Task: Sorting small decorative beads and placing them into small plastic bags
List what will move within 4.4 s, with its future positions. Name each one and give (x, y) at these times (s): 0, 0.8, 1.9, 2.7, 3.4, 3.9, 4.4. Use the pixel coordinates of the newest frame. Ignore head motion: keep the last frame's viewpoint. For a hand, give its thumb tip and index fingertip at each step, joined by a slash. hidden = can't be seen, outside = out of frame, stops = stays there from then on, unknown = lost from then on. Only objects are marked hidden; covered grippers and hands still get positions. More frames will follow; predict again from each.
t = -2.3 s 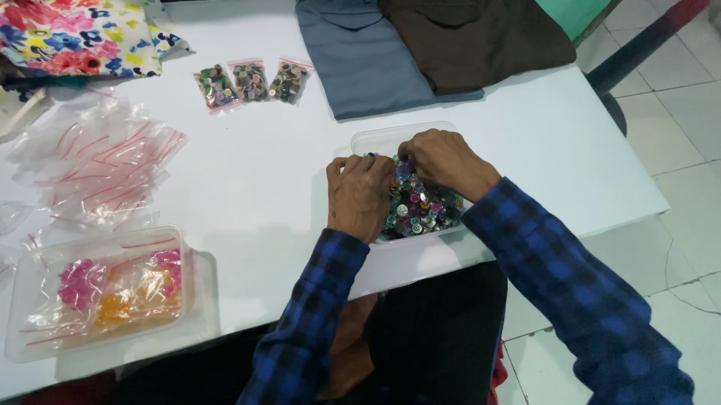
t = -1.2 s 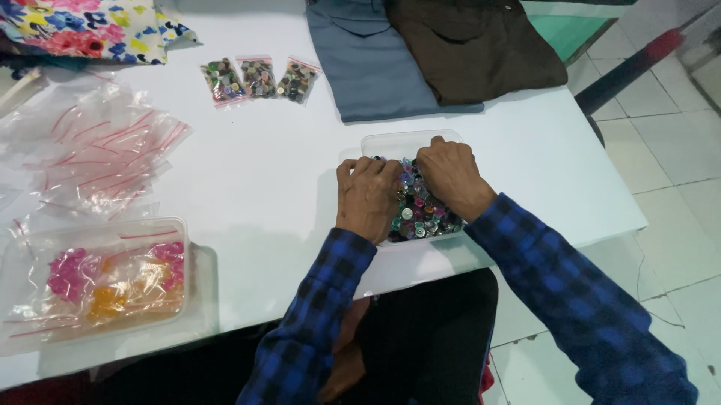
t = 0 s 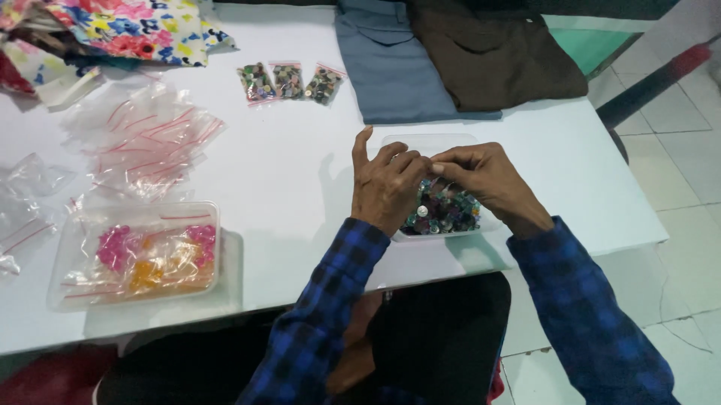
bunch of pink beads: (382, 189) (306, 214) (304, 214) (314, 215) stops
left hand: (423, 166)/(425, 165) (302, 216)/(301, 212) (304, 217)/(301, 209) (334, 221)/(326, 212) (422, 211)/(433, 207) (420, 214)/(433, 202) (422, 217)/(430, 209)
right hand: (431, 166)/(423, 161) (306, 217)/(307, 213) (306, 221)/(302, 205) (427, 216)/(415, 206) (468, 208)/(447, 203) (461, 204)/(452, 191) (463, 211)/(444, 205)

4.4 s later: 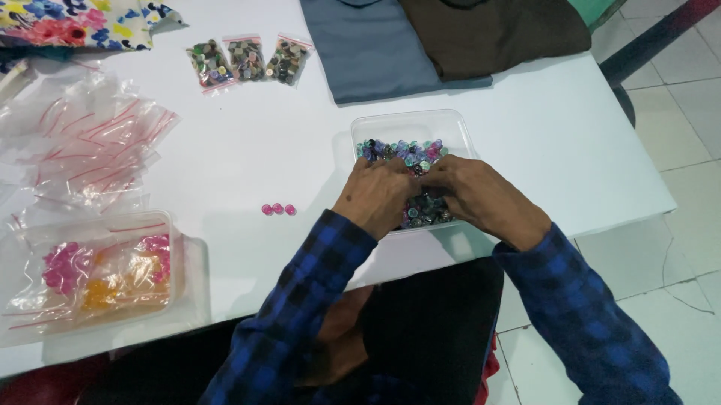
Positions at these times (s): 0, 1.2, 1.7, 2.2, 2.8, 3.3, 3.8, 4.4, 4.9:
left hand: (399, 204)/(407, 194) (411, 185)/(409, 178) (263, 233)/(258, 227) (268, 231)/(256, 214) (272, 227)/(261, 209) (263, 234)/(263, 212) (268, 233)/(258, 205) (384, 191)/(397, 175) (387, 174)/(397, 160)
right hand: (442, 196)/(422, 190) (416, 188)/(403, 168) (276, 235)/(265, 231) (267, 232)/(256, 219) (270, 235)/(264, 204) (287, 224)/(275, 207) (282, 223)/(273, 200) (422, 178)/(414, 169) (430, 161)/(421, 156)

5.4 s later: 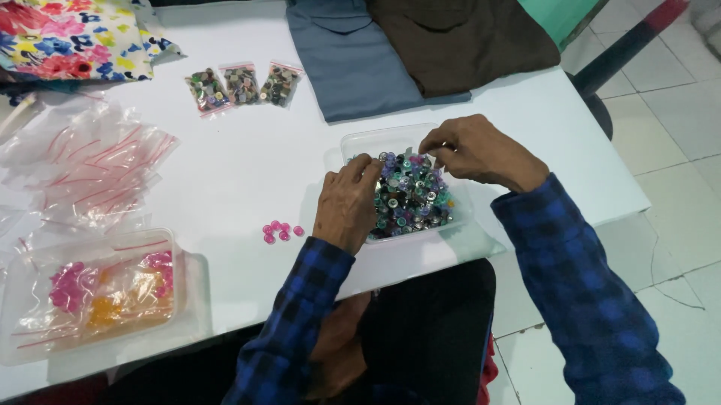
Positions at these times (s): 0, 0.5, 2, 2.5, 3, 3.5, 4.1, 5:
left hand: (369, 183)/(382, 169) (367, 193)/(383, 181) (264, 251)/(254, 248) (274, 253)/(253, 232) (276, 252)/(268, 237) (265, 260)/(252, 239) (203, 245)/(192, 230) (195, 230)/(186, 211)
right hand: (435, 148)/(423, 149) (416, 162)/(418, 159) (293, 262)/(285, 260) (282, 259)/(285, 228) (279, 253)/(271, 233) (273, 263)/(270, 233) (180, 257)/(173, 243) (132, 164)/(128, 165)

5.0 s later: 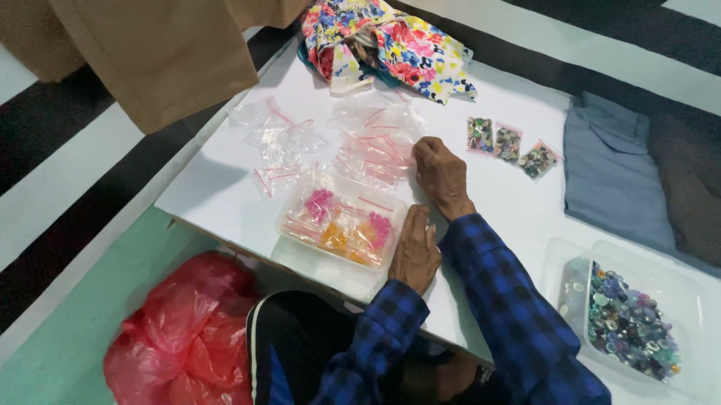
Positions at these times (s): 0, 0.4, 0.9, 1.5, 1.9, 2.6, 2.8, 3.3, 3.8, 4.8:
small clear zip bag with red seal: hidden (413, 167) (499, 219) (554, 249) (575, 257) (567, 273) (563, 277) (544, 288) (512, 271) (482, 264)
left hand: (432, 227)/(433, 210) (433, 228)/(434, 208) (492, 241)/(464, 206) (545, 262)/(512, 203) (584, 277)/(573, 270) (552, 276)/(564, 272) (540, 270)/(558, 277) (527, 300)/(532, 290) (499, 269)/(493, 265) (470, 265)/(478, 248)
right hand: (418, 155)/(416, 155) (435, 162)/(434, 158) (523, 232)/(516, 228) (585, 274)/(583, 270) (582, 285)/(579, 282) (571, 286)/(591, 283) (563, 295)/(568, 291) (587, 311)/(564, 305) (535, 285)/(531, 261) (511, 289)/(507, 283)

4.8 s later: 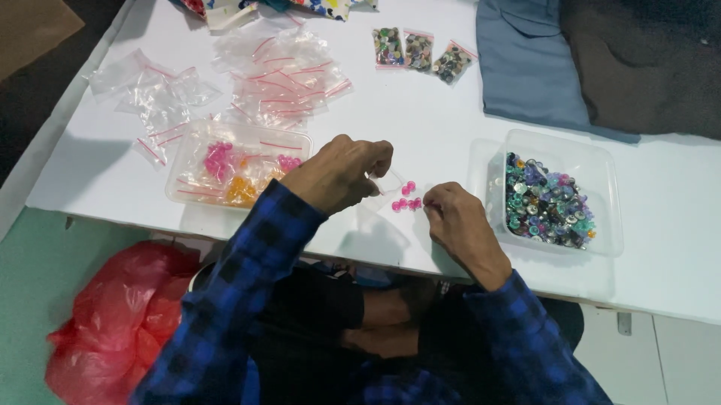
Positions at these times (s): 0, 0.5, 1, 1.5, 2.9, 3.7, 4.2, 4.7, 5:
small clear zip bag with red seal: (383, 189) (387, 186) (379, 187) (379, 185) (381, 189) (372, 186) (379, 185) (399, 182) (402, 179)
bunch of pink beads: (408, 199) (408, 199) (408, 199) (405, 204) (379, 196) (365, 193) (374, 194) (396, 194) (399, 194)
left hand: (372, 193)/(375, 174) (376, 192)/(383, 160) (374, 187)/(380, 161) (375, 186)/(378, 167) (383, 181)/(385, 167) (373, 182)/(374, 164) (380, 181)/(381, 165) (418, 170)/(406, 155) (417, 154)/(402, 149)
right hand: (430, 208)/(425, 203) (422, 193)/(418, 184) (424, 178)/(415, 171) (423, 206)/(414, 203) (404, 176)/(402, 164) (416, 189)/(413, 178) (397, 176)/(405, 141) (415, 183)/(432, 127) (416, 161)/(410, 151)

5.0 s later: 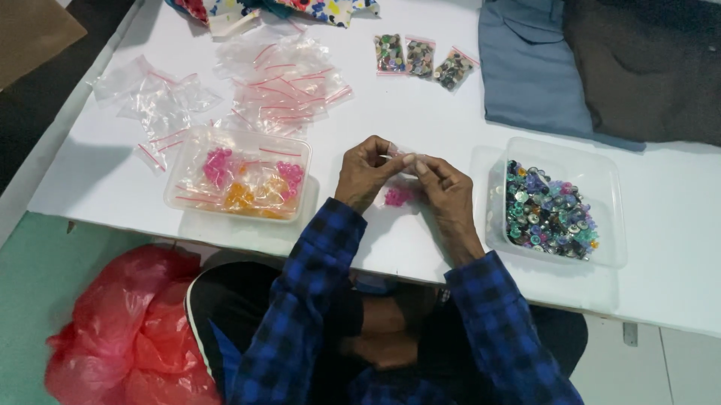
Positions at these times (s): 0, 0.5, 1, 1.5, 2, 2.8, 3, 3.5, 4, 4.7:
small clear zip bag with red seal: (400, 182) (397, 186) (391, 181) (387, 172) (401, 165) (241, 165) (251, 162) stops
bunch of pink beads: (398, 197) (394, 197) (388, 195) (389, 190) (407, 165) (243, 165) (252, 160) stops
left hand: (416, 158)/(401, 152) (412, 156)/(403, 152) (391, 148)/(383, 150) (376, 145)/(366, 132) (366, 167)/(363, 169) (242, 187)/(240, 189) (245, 190)/(239, 187) (249, 192)/(245, 188) (251, 187)/(241, 173) (537, 195)/(550, 191)
right hand: (414, 164)/(408, 154) (410, 160)/(407, 155) (393, 183)/(402, 150) (394, 182)/(398, 165) (406, 165)/(419, 153) (253, 164)/(242, 152) (262, 182)/(254, 168) (270, 185)/(261, 171) (263, 172)/(260, 160) (590, 200)/(571, 190)

